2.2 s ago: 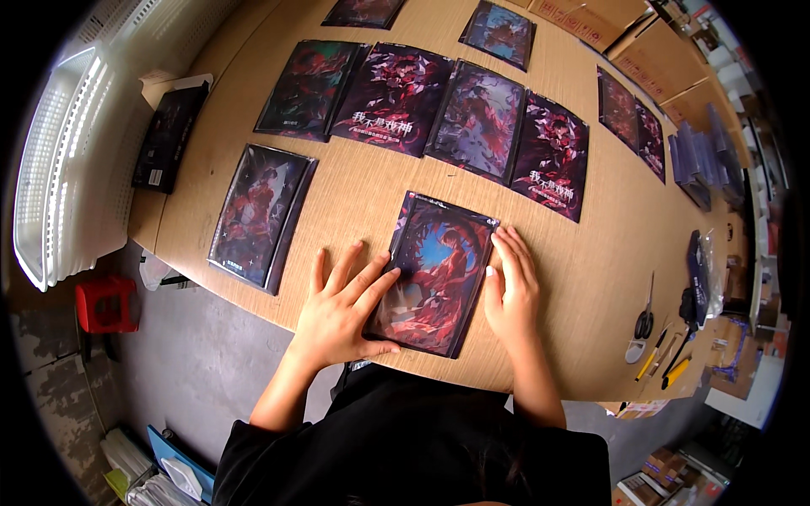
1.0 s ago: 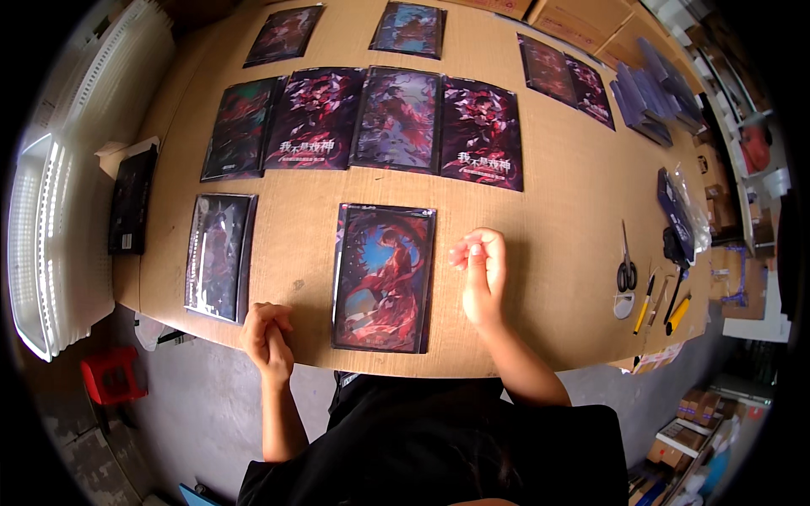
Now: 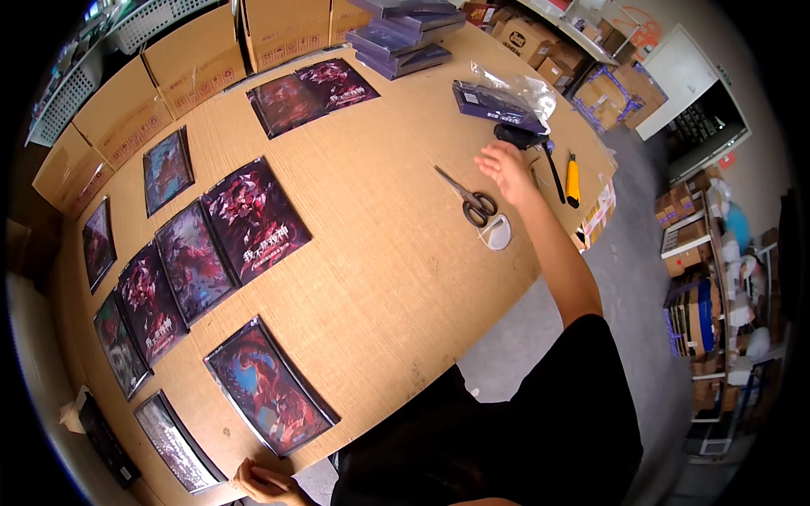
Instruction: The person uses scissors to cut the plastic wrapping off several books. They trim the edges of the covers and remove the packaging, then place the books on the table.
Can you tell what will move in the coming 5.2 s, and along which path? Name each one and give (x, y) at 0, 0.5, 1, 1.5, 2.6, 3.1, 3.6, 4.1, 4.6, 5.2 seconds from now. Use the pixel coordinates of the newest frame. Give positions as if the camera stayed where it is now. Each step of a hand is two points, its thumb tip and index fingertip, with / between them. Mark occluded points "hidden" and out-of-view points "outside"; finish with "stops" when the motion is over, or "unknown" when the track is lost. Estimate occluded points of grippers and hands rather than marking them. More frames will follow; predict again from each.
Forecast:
shrink-wrapped purple box with barcode: hidden hidden hidden (405, 12) (395, 341) (388, 368) (394, 386) (393, 389) (392, 391) (379, 347)
opened purple box: (496, 108) (491, 98) (486, 85) hidden (478, 95) stops
left hand: (250, 469)/(246, 460) (254, 471)/(252, 464) (261, 473)/(258, 468) (265, 466)/(259, 462) (372, 380)/(307, 333) (360, 363)/(340, 340) (384, 383)/(359, 358) (383, 385)/(366, 368) (363, 369)/(331, 340) (344, 350)/(334, 322)
right hand: (484, 144)/(485, 141) (486, 95)/(476, 103) (493, 94)/(495, 98) outside/(394, 22) (462, 367)/(436, 338) (441, 336)/(438, 319) (397, 330)/(405, 325) (409, 334)/(417, 332) (397, 317)/(401, 317) (429, 322)/(422, 317)

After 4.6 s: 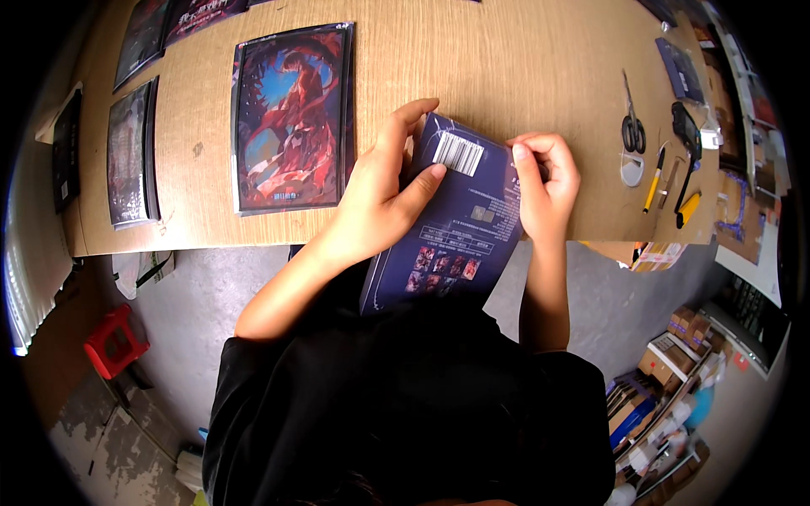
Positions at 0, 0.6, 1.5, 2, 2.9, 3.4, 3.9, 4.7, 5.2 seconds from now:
shrink-wrapped purple box with barcode: (445, 218) (476, 154) (472, 148) (474, 151) (485, 125) (484, 129) (483, 130) (491, 127) (496, 127)
left hand: (437, 165)/(429, 102) (435, 125)/(461, 80) (422, 269)/(434, 247) (427, 267)/(439, 245) (469, 258)/(485, 234) (465, 246)/(482, 230) (482, 235)/(480, 228) (482, 227)/(485, 220) (485, 225)/(490, 217)
right hand: (515, 143)/(519, 148) (540, 178)/(541, 166) (516, 243)/(530, 237) (520, 240)/(533, 237) (548, 219)/(562, 203) (555, 212)/(563, 201) (553, 209)/(562, 202) (588, 193)/(598, 181) (633, 141)/(643, 127)

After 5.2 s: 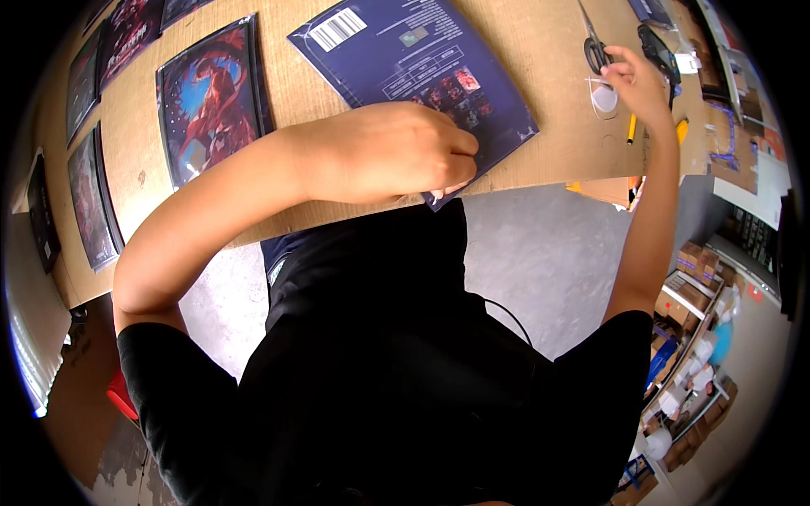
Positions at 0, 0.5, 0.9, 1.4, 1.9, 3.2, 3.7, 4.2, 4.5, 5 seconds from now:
shrink-wrapped purple box with barcode: (420, 73) (418, 75) (411, 74) (436, 59) hidden (436, 62) stops
black-handled scissors: (594, 40) (612, 61) (559, 256) (529, 239) (533, 235) stops
left hand: (435, 184)/(436, 174) (434, 181)/(438, 174) (433, 177)/(440, 169) (487, 142)/(495, 140) unknown
right hand: (599, 67)/(607, 52) (619, 74)/(619, 58) (550, 275)/(567, 240) (526, 265)/(543, 234) (532, 262)/(543, 229) (536, 258)/(548, 227) (542, 267)/(555, 232) stops

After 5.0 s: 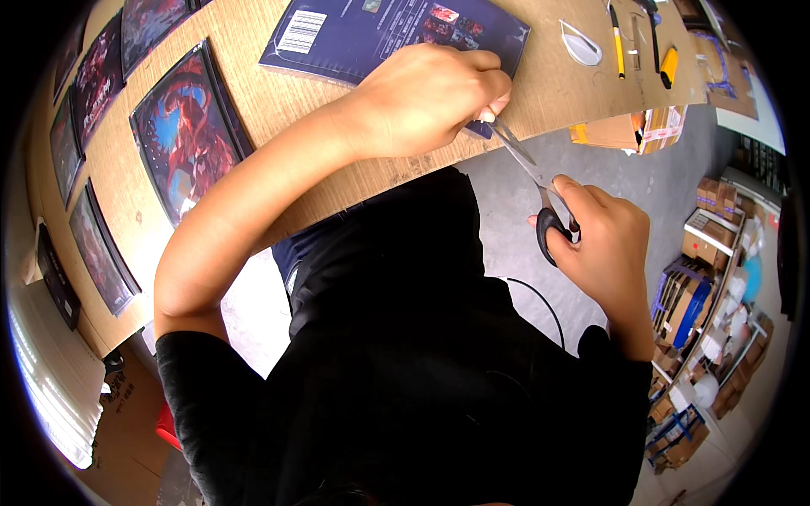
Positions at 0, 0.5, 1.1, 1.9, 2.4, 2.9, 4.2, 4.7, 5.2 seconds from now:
shrink-wrapped purple box with barcode: (395, 34) (397, 32) (406, 27) stops
black-handled scissors: (543, 187) (538, 186) (538, 180) (539, 180) (529, 177) (534, 179) (529, 172) stops
right hand: (555, 221)/(559, 186) (549, 222)/(556, 195) (543, 217)/(559, 218) (538, 217)/(555, 209) (529, 216)/(545, 214) (540, 211)/(546, 211) (527, 207)/(539, 196) (524, 209)/(536, 189) (536, 212)/(536, 205)

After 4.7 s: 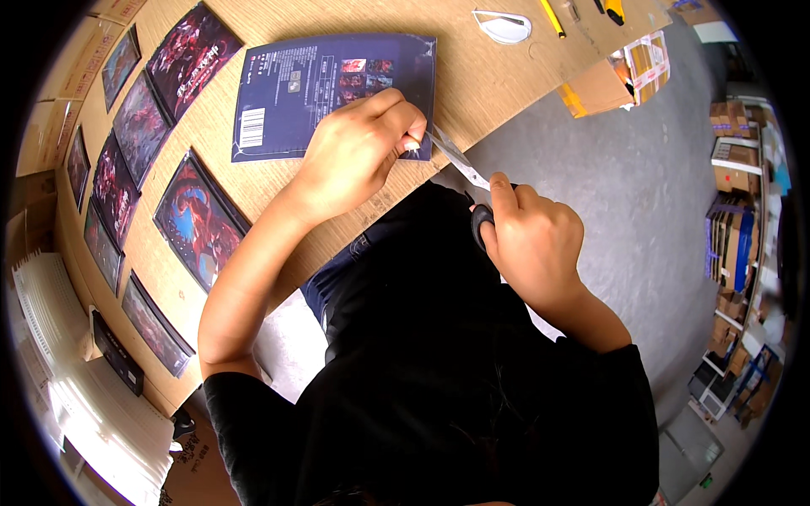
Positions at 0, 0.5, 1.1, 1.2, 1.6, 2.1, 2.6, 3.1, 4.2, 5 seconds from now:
black-handled scissors: (475, 178) (477, 182) (472, 175) (476, 174) (476, 180) (469, 166) (534, 99) (536, 42) (495, 7) (495, 7)
left hand: (400, 137)/(409, 131) (400, 138)/(410, 133) (399, 137)/(407, 134) (399, 139)/(407, 134) (398, 141)/(406, 137) (398, 143)/(406, 137) (399, 143)/(405, 138) (427, 152)/(403, 133) (414, 129)/(401, 123) (418, 126)/(403, 122)
right hand: (501, 209)/(504, 186) (511, 208)/(507, 202) (502, 206)/(502, 180) (500, 206)/(504, 182) (488, 214)/(505, 189) (494, 197)/(503, 201) (534, 140)/(552, 135) (531, 63)/(552, 53) (418, 100)/(435, 31) (419, 54)/(427, 43)

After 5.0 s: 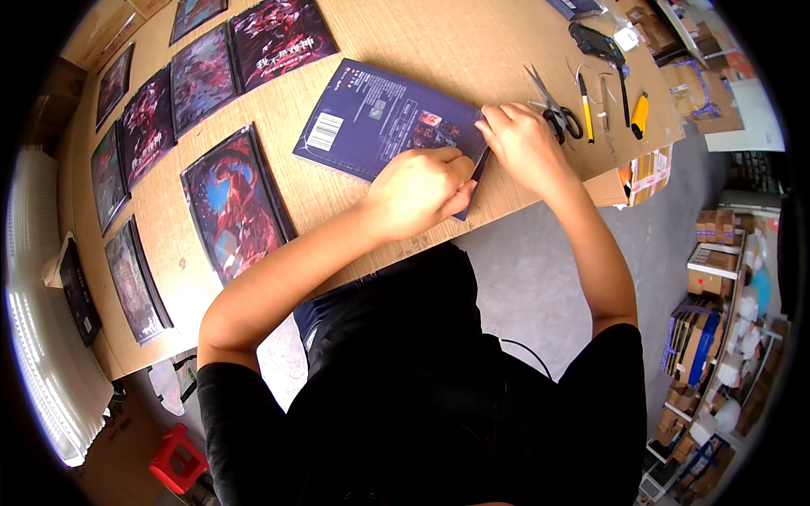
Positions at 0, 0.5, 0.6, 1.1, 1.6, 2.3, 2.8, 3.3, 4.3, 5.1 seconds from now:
shrink-wrapped purple box with barcode: (395, 130) (396, 132) (395, 133) (397, 146) (392, 148) (395, 161) (397, 162) (395, 157) (392, 153) (392, 164)
left hand: (470, 188)/(459, 181) (462, 197)/(453, 189) (460, 201)/(452, 192) (454, 224)/(440, 217) (446, 231)/(432, 222) (417, 253)/(394, 237) (384, 244)/(376, 240) (380, 248)/(359, 241) (376, 248)/(352, 246) (361, 244)/(349, 244)
right hand: (483, 126)/(491, 119) (494, 130)/(493, 123) (497, 135)/(494, 125) (505, 157)/(505, 149) (481, 159)/(440, 147) (481, 196)/(472, 149) (474, 213)/(449, 158) (406, 229)/(416, 218) (393, 235)/(406, 214) (410, 151)/(443, 169)

